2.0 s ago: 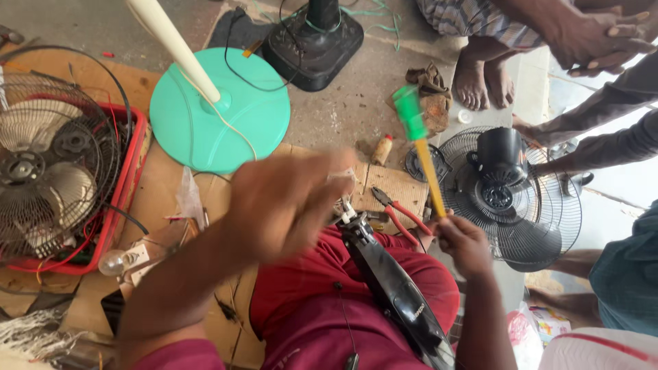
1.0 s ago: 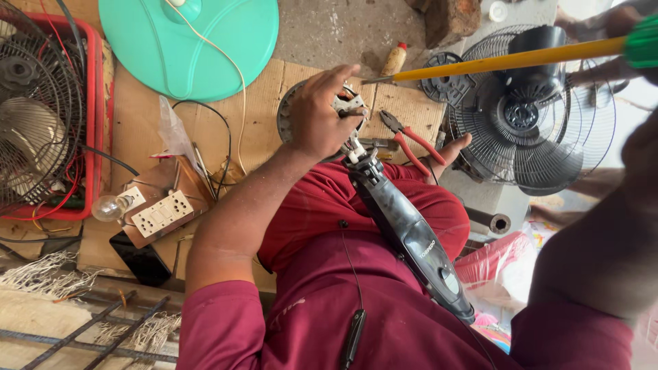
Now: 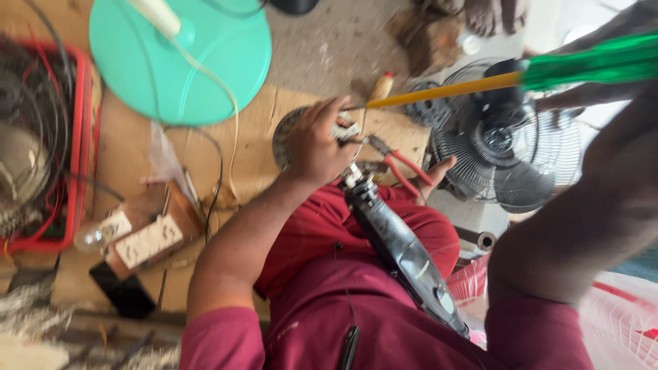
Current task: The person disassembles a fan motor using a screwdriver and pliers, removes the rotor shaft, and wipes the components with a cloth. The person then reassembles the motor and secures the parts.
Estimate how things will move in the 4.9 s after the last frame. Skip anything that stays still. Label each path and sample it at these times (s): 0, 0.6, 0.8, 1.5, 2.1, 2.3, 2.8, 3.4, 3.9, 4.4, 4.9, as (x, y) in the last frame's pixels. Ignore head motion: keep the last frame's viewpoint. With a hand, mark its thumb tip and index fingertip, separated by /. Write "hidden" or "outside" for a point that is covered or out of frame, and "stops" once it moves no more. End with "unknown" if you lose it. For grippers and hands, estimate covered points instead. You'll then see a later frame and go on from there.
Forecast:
green-handled screwdriver with yellow shaft: (509, 80) (518, 76) (550, 66) (493, 37) (485, 15) (470, 36) (520, 46) (490, 45) (495, 42) stops
open fan motor on black neck: (342, 136) (350, 138) (348, 138) (344, 137) (343, 136) (339, 136) (359, 135) (339, 135) (341, 132) (339, 137) (337, 137)
left hand: (358, 138)/(347, 97) (358, 137)/(348, 100) (358, 137)/(347, 101) (356, 136)/(344, 99) (356, 135)/(342, 99) (354, 136)/(340, 99) (367, 138)/(360, 98) (354, 138)/(341, 100) stops
right hand: (649, 74)/(625, 53) outside outside (449, 37)/outside (429, 49)/(459, 7) (422, 55)/(448, 36) (460, 60)/(484, 20) (432, 66)/(458, 29) (429, 54)/(458, 7) (440, 69)/(470, 21) (427, 67)/(458, 22)

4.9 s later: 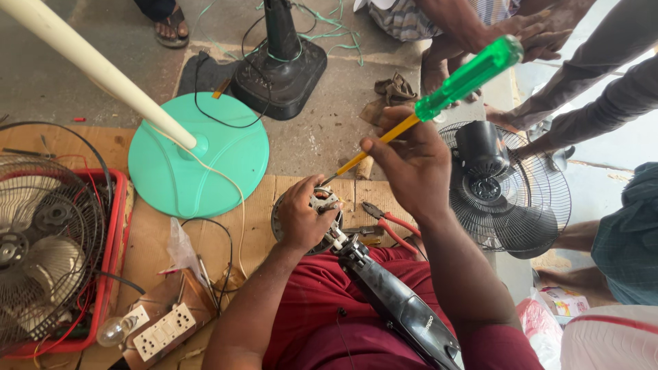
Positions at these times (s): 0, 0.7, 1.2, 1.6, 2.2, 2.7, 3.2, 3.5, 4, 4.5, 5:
green-handled screwdriver with yellow shaft: (413, 119) (374, 141) (406, 137) (430, 162) (422, 167) (422, 165) (432, 188) (421, 179) (433, 207) (435, 195) (420, 165)
left hand: (339, 206)/(320, 177) (338, 204)/(318, 176) (338, 203)/(321, 176) (357, 209)/(354, 166) (359, 204)/(370, 189) (359, 206)/(366, 190) (345, 201)/(338, 198) (347, 208)/(338, 203) (347, 203)/(337, 186) (342, 197)/(333, 184) (366, 209)/(374, 185)
right hand: (370, 145)/(384, 112) (367, 156)/(383, 130) (374, 148)/(385, 142) (445, 178)/(456, 179) (450, 185)/(458, 191) (454, 185)/(462, 193) (494, 165)/(488, 180) (518, 131)/(500, 152) (595, 203)/(539, 202) (578, 152)/(533, 174) (508, 86)/(469, 102)

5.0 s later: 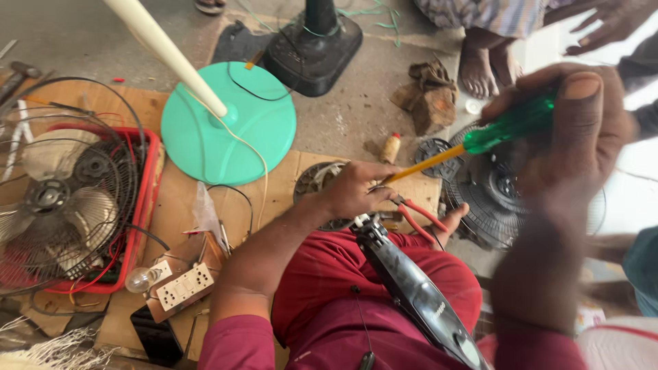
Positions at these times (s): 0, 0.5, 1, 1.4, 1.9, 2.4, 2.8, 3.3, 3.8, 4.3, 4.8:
green-handled screwdriver with yellow shaft: (463, 148) (457, 164) (461, 153) (463, 144) (470, 146) (459, 138) (484, 144) (465, 155) (474, 156) (481, 164) (474, 186)
left hand: (391, 193)/(402, 169) (405, 181)/(425, 169) (420, 182)/(414, 162) (417, 173)/(413, 161) (407, 177)/(410, 168) (415, 178)/(394, 164) (414, 178)/(424, 164) (400, 174)/(386, 164) (401, 183)/(409, 172) (397, 188)/(412, 174) (393, 190)/(399, 181)
right hand: (580, 68)/(528, 85) (494, 183)/(475, 143) (465, 134)/(488, 109) (442, 162)/(453, 121) (425, 165)/(431, 143) (404, 163)/(419, 149) (422, 156)/(431, 146) (404, 166)/(416, 154) (435, 175)/(442, 162) (426, 178)/(435, 167) (412, 185)/(427, 179)

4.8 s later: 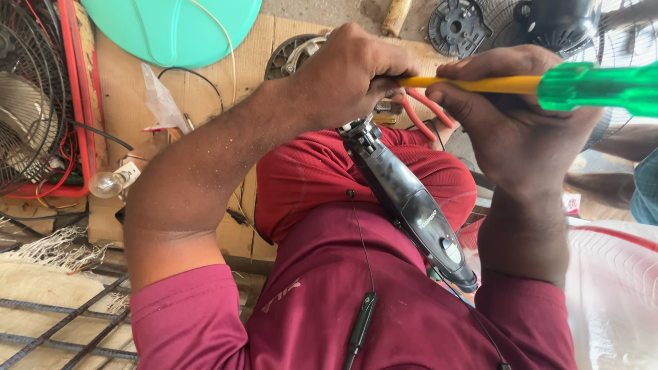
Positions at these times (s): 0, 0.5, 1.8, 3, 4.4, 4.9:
green-handled screwdriver with yellow shaft: (535, 85) (532, 43) (495, 45) (469, 32) (470, 38) (455, 25)
left hand: (403, 89)/(414, 76) (411, 87)/(398, 57) (415, 82)/(419, 59) (394, 81)/(403, 69) (395, 77)/(395, 60) (398, 77)/(408, 56)
right hand: (437, 85)/(464, 76) (448, 72)/(472, 35) (434, 80)/(467, 33) (439, 65)/(467, 18) (452, 66)/(469, 20) (449, 69)/(468, 26)

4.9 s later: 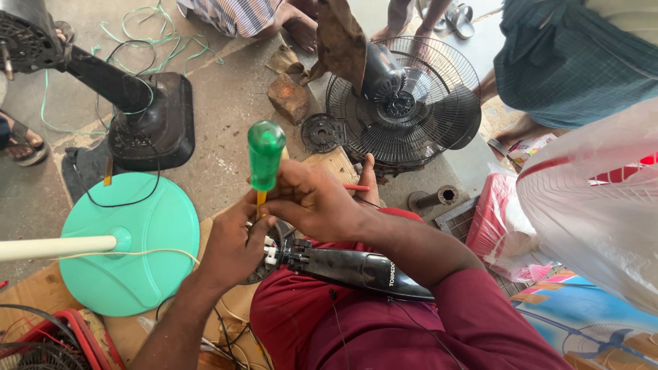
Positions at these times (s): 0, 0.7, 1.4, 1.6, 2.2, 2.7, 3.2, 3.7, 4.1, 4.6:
green-handled screwdriver with yellow shaft: (263, 183) (292, 168) (309, 156) (323, 149) (405, 115) (408, 118) (396, 132) (389, 131) (343, 172) (354, 168)
left hand: (270, 220)/(267, 205) (276, 214)/(266, 209) (302, 225)/(273, 203) (294, 248)/(280, 220) (280, 226)/(274, 212) (277, 205)/(274, 202) (282, 219)/(270, 201) (184, 254)/(184, 246) (247, 207)/(239, 208) (231, 201)/(236, 208)
right hand: (263, 212)/(252, 192) (262, 221)/(251, 181) (281, 206)/(273, 174) (289, 199)/(282, 162) (360, 155)/(364, 122) (367, 155)/(372, 126) (362, 163)/(368, 133) (388, 115)/(381, 105) (323, 172)/(323, 163) (331, 168)/(332, 162)

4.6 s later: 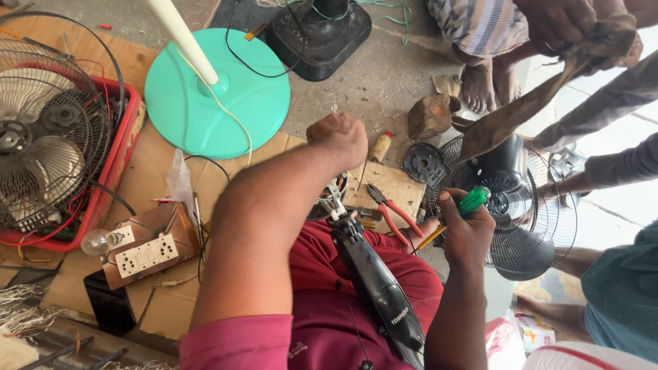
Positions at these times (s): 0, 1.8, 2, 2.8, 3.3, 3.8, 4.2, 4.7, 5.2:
green-handled screwdriver with yellow shaft: (458, 214) hidden hidden (424, 148) (410, 146) (368, 161) (350, 144) (346, 166) (352, 141)
open fan motor on black neck: (333, 187) (334, 162) (325, 165) (323, 165) (322, 165) (326, 168) (329, 167) (332, 175) (337, 172)
long thin metal screw: (334, 111) hidden (258, 190) (258, 190) (258, 190) (258, 190) (258, 190) hidden hidden
left hand: (346, 138)/(341, 145) (307, 166)/(293, 144) (334, 168)/(309, 146) (332, 168)/(317, 154) (328, 170)/(307, 153) (334, 172)/(318, 158) (334, 172)/(310, 156) (336, 175)/(314, 159) (339, 178)/(319, 159)

